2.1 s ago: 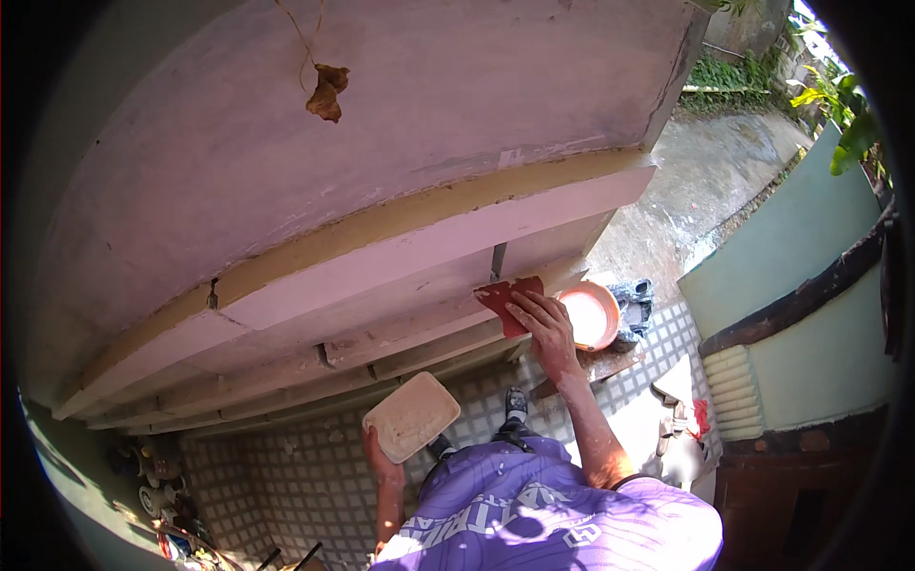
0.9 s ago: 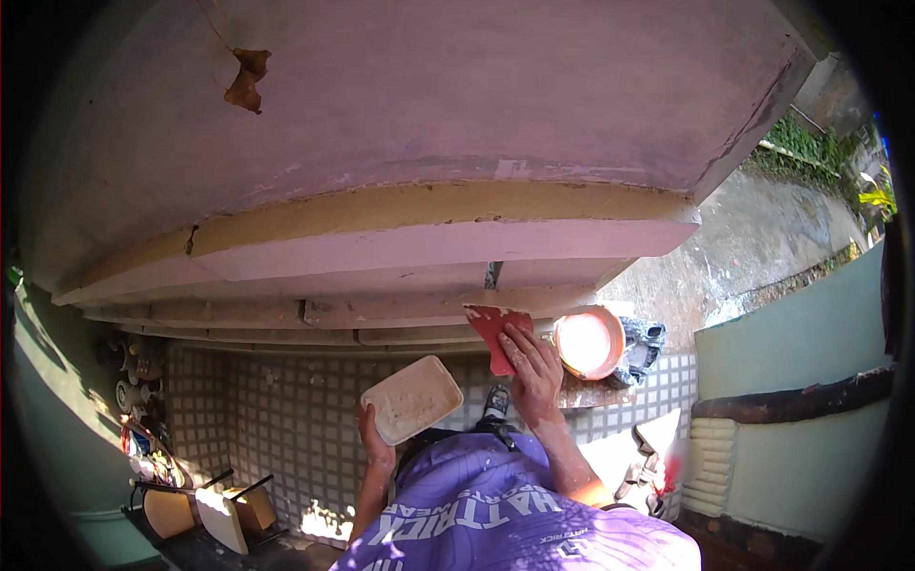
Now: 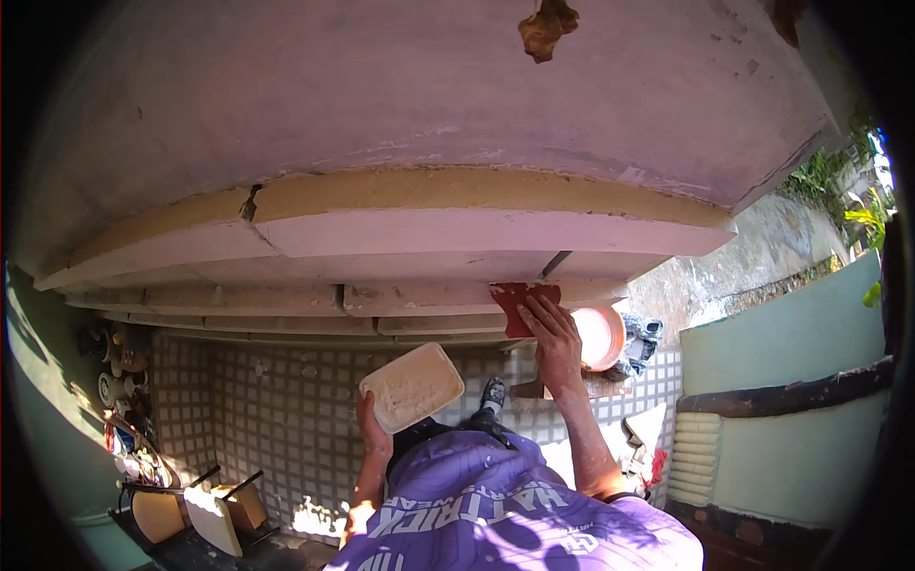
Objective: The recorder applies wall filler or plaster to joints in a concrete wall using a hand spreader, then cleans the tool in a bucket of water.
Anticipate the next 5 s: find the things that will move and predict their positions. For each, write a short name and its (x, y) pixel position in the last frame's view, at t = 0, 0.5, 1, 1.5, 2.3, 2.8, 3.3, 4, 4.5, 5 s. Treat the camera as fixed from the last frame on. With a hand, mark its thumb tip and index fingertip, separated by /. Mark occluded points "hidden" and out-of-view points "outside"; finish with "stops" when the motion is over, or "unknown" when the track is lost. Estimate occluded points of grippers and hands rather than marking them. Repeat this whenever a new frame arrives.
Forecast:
red plastic hand spreader: (523, 307) (471, 334) (402, 316) (382, 386) (483, 334) (515, 324) (533, 307) (517, 303) (454, 328) (473, 304)
rectangular beige tub of filler: (412, 387) (389, 388) (380, 389) (386, 386) (439, 387) (427, 379) (418, 382) (398, 381) (385, 385) (365, 388)
left hand: (368, 394)/(371, 379) (347, 387)/(353, 373) (340, 383)/(346, 370) (351, 371)/(359, 354) (395, 373)/(401, 357) (381, 377)/(387, 364) (372, 382)/(377, 368) (351, 379)/(359, 365) (339, 382)/(347, 368) (321, 386)/(330, 373)
right hand: (541, 336)/(521, 311) (505, 347)/(481, 322) (424, 345)/(398, 321) (400, 384)/(387, 368) (513, 336)/(510, 320) (538, 346)/(519, 320) (545, 338)/(530, 313) (533, 335)/(518, 307) (488, 347)/(465, 322) (494, 334)/(472, 309)

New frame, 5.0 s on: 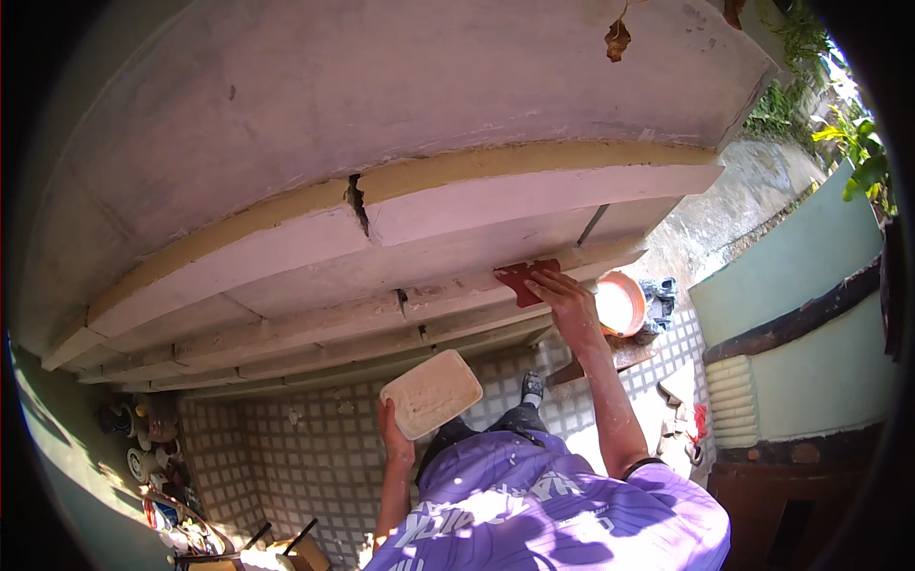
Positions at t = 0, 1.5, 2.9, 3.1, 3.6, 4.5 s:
red plastic hand spreader: (528, 280) (477, 386) (523, 282) (514, 297) (570, 268) (581, 278)
rectangular beige tub of filler: (430, 394) (474, 394) (441, 399) (439, 400) (430, 401) (443, 397)
left hand: (387, 401)/(391, 388) (433, 381)/(439, 370) (399, 399)/(405, 388) (395, 400)/(400, 389) (389, 405)/(393, 392) (397, 410)/(404, 394)
right hand: (552, 302)/(529, 283) (478, 381)/(472, 373) (546, 304)/(524, 281) (540, 310)/(518, 290) (578, 291)/(564, 271) (596, 297)/(585, 272)

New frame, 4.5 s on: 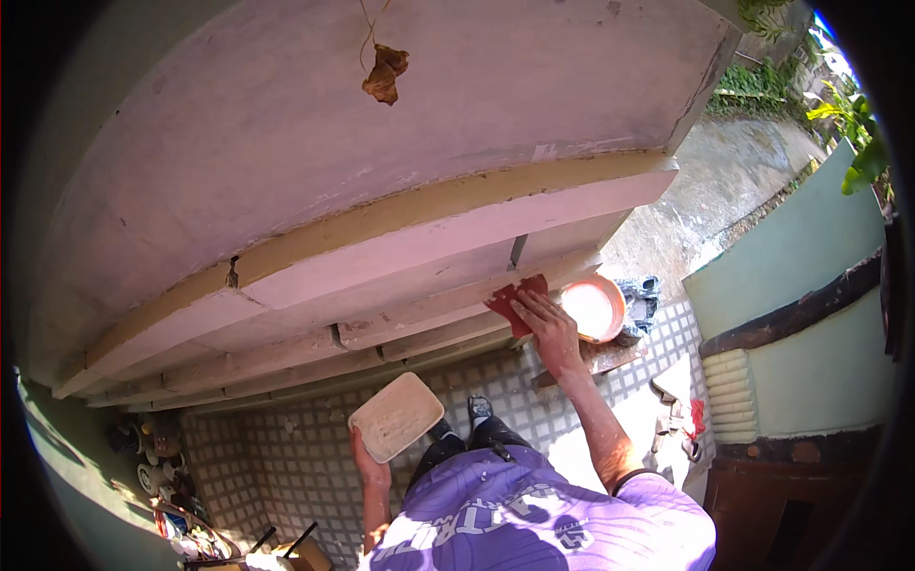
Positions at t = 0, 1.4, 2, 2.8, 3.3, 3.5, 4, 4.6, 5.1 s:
red plastic hand spreader: (518, 303) (347, 415) (333, 423) (429, 316) (456, 317) (424, 334) (414, 324) (365, 336) (427, 334)
rectangular beige tub of filler: (396, 417) (354, 409) (338, 419) (375, 399) (371, 395) (373, 396) (368, 402) (357, 408) (350, 411)
left hand: (351, 431)/(361, 414) (323, 398)/(332, 382) (307, 398)/(320, 386) (330, 391)/(340, 378) (327, 387)/(341, 377) (329, 388)/(341, 377) (325, 395)/(336, 384) (314, 402)/(325, 391) (307, 404)/(319, 393)
right hand: (537, 321)/(520, 297) (358, 414)/(350, 405) (341, 432)/(338, 416) (449, 333)/(434, 312) (469, 339)/(449, 316) (440, 351)/(420, 329) (432, 347)/(411, 324) (386, 362)/(359, 341) (452, 349)/(423, 329)

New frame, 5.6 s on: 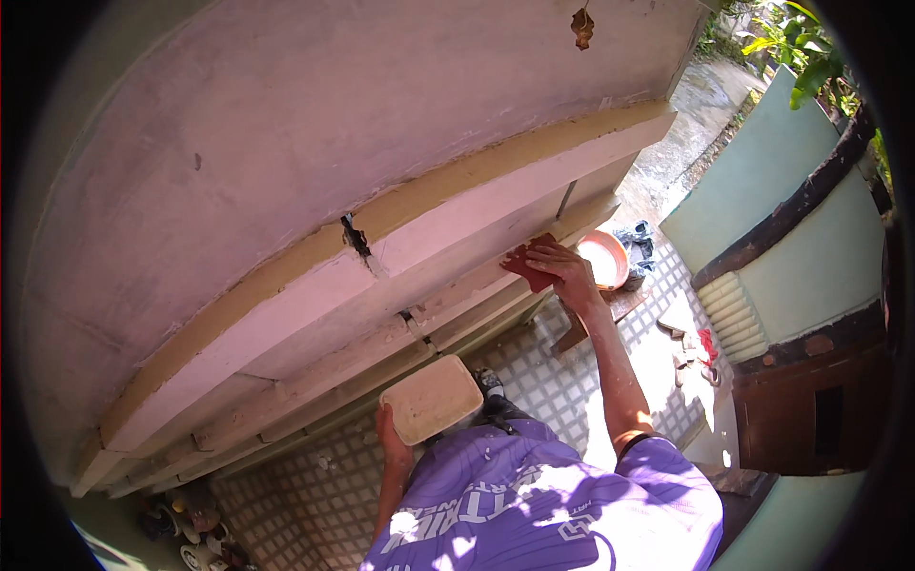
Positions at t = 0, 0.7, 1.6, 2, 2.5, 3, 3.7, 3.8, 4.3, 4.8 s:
red plastic hand spreader: (533, 261) (484, 289) (486, 293) (555, 255) (575, 244) (526, 294) (458, 335) (461, 309) (434, 340) (445, 321)
rectangular beige tub of filler: (430, 400) (441, 390) (422, 407) (420, 406) (433, 398) (443, 388) (432, 400) (430, 401) (420, 408) (414, 417)
right hand: (556, 276)/(533, 256) (505, 311)/(482, 293) (503, 319)/(477, 304) (564, 269)/(550, 252) (582, 259)/(569, 243) (543, 303)/(524, 283) (482, 338)/(456, 328) (479, 328)/(455, 314) (462, 348)/(435, 334) (469, 342)/(436, 332)

